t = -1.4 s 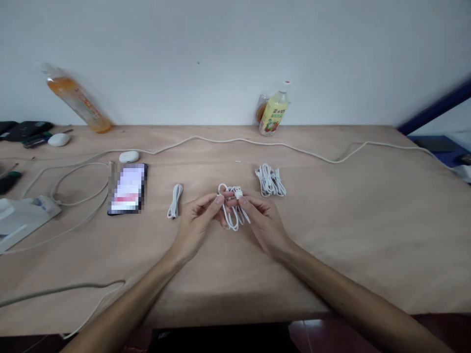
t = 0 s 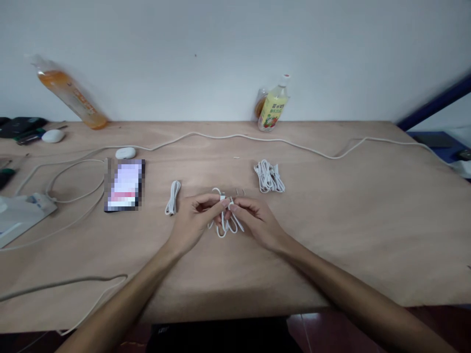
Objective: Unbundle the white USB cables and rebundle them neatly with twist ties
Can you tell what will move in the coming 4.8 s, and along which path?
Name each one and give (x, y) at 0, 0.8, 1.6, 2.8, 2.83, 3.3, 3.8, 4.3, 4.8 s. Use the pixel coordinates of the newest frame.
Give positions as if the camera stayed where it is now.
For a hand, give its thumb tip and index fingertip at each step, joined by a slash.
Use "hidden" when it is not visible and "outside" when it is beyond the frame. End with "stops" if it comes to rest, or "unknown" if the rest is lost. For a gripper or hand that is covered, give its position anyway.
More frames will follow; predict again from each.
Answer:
left hand: (235, 200)/(232, 213) (235, 203)/(237, 206) (235, 202)/(232, 212) (227, 199)/(224, 202) (227, 199)/(224, 202) (227, 198)/(222, 205) (229, 198)/(222, 204) (230, 199)/(226, 204) (215, 197)/(214, 208)
right hand: (228, 204)/(227, 223) (233, 200)/(232, 218) (231, 204)/(228, 227) (244, 209)/(232, 206) (253, 213)/(236, 208) unknown

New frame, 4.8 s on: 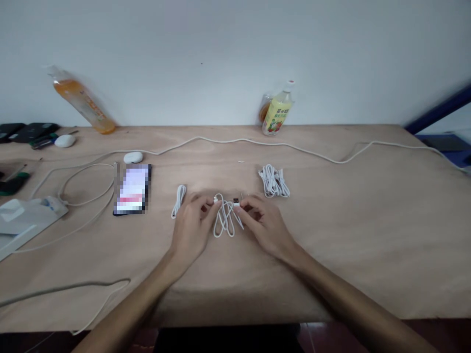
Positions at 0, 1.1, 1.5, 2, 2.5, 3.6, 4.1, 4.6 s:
white USB cable: (227, 216) (226, 222) (233, 219) (240, 218) (236, 219) (240, 221) stops
left hand: (221, 202)/(219, 212) (234, 204)/(229, 218) (229, 201)/(229, 215) (236, 208)/(233, 222) (243, 210)/(236, 212) (242, 210)/(240, 213) (243, 210)/(240, 212) (245, 213)/(240, 211)
right hand: (233, 206)/(235, 215) (229, 212)/(229, 221) (239, 206)/(232, 212) (237, 206)/(234, 216) (234, 211)/(232, 222) (236, 211)/(237, 228) (237, 210)/(236, 228) (236, 211)/(233, 228)

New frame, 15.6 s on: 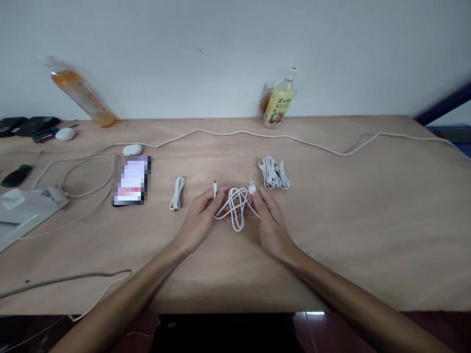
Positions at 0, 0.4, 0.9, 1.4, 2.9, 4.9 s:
left hand: (231, 191)/(237, 192) (214, 181)/(221, 187) (219, 184)/(227, 193) (216, 181)/(211, 197) (217, 188)/(236, 185) unknown

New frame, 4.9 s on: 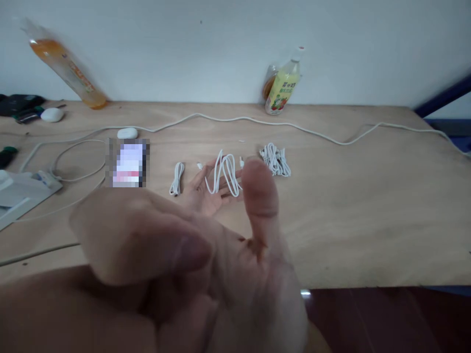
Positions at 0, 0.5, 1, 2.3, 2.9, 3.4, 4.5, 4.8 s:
white USB cable: hidden (221, 172) (228, 182) (234, 184) (234, 182) (235, 181) (228, 180) (230, 180)

